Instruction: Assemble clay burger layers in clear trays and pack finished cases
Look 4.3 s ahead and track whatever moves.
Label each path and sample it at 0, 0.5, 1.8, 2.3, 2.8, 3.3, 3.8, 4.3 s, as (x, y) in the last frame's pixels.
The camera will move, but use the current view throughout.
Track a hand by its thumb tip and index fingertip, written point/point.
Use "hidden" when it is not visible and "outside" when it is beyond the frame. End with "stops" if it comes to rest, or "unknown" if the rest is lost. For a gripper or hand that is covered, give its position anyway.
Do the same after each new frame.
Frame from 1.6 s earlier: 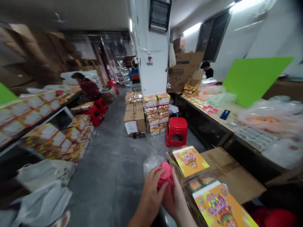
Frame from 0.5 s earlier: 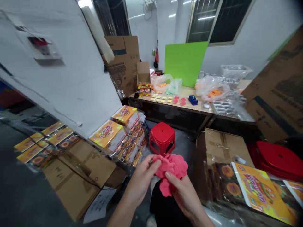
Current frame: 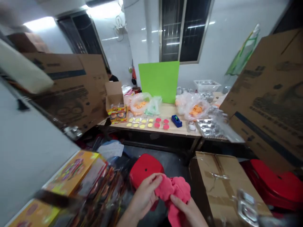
bunch of pink clay slices: (176, 195) (191, 149) (159, 120) (151, 114) (151, 115) (161, 119) (159, 119) (152, 118)
pink clay slice: hidden (165, 138) (151, 119) stops
pink clay slice: hidden hidden hidden hidden (150, 122) (151, 128) stops
left hand: (161, 175)/(163, 177) (164, 130)/(168, 132) (151, 117)/(152, 118) (150, 113)/(152, 111) (149, 113)/(149, 113) (148, 122)/(150, 122) (148, 123)/(148, 122) (150, 116)/(151, 115)
right hand: (173, 193)/(169, 183) (191, 145)/(188, 143) (159, 118)/(160, 117) (150, 113)/(150, 114) (150, 114)/(150, 114) (160, 117)/(160, 118) (158, 118)/(158, 119) (151, 118)/(151, 118)

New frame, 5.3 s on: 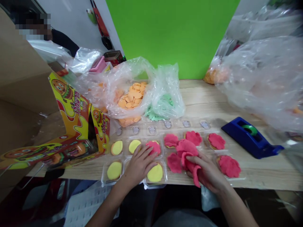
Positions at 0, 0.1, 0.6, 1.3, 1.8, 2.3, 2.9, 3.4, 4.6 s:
bunch of pink clay slices: (188, 156) (184, 158) (174, 163) (189, 163) (166, 169) (172, 171) (153, 162) (164, 159) hidden
pink clay slice: hidden hidden hidden hidden hidden hidden (138, 162) (135, 171) (132, 173)
left hand: (155, 164)/(158, 155) (155, 161)/(159, 152) (165, 154)/(163, 150) (156, 187)/(161, 181) (152, 152)/(155, 152) (136, 156)/(139, 153) (137, 159)/(139, 155) (136, 184)/(140, 176) (116, 144)/(118, 138)
right hand: (186, 156)/(186, 154) (182, 159)/(182, 156) (172, 165)/(168, 157) (186, 157)/(185, 158) (166, 169)/(163, 163) (169, 157)/(166, 153) (160, 156)/(158, 147) (167, 155)/(165, 152) (153, 163)/(152, 155)

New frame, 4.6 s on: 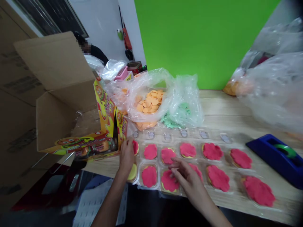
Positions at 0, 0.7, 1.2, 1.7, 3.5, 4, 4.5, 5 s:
left hand: (135, 144)/(137, 139) (139, 152)/(136, 142) (141, 153)/(139, 144) (143, 159)/(139, 148) unknown
right hand: (174, 169)/(171, 160) (178, 166)/(174, 159) (178, 167)/(175, 160) (190, 161)/(187, 155) unknown

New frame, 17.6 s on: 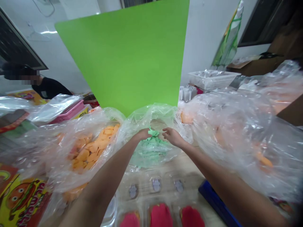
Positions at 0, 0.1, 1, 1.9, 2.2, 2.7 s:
bunch of green clay leaves: (153, 134) (151, 132) outside outside outside outside
green clay leaf: hidden hidden (166, 202) (164, 222) stops
left hand: (154, 129)/(153, 129) (152, 124)/(151, 124) (161, 197)/(166, 187) outside outside outside/(196, 220)
right hand: (162, 132)/(162, 131) (165, 130)/(164, 129) outside/(214, 198) outside outside outside

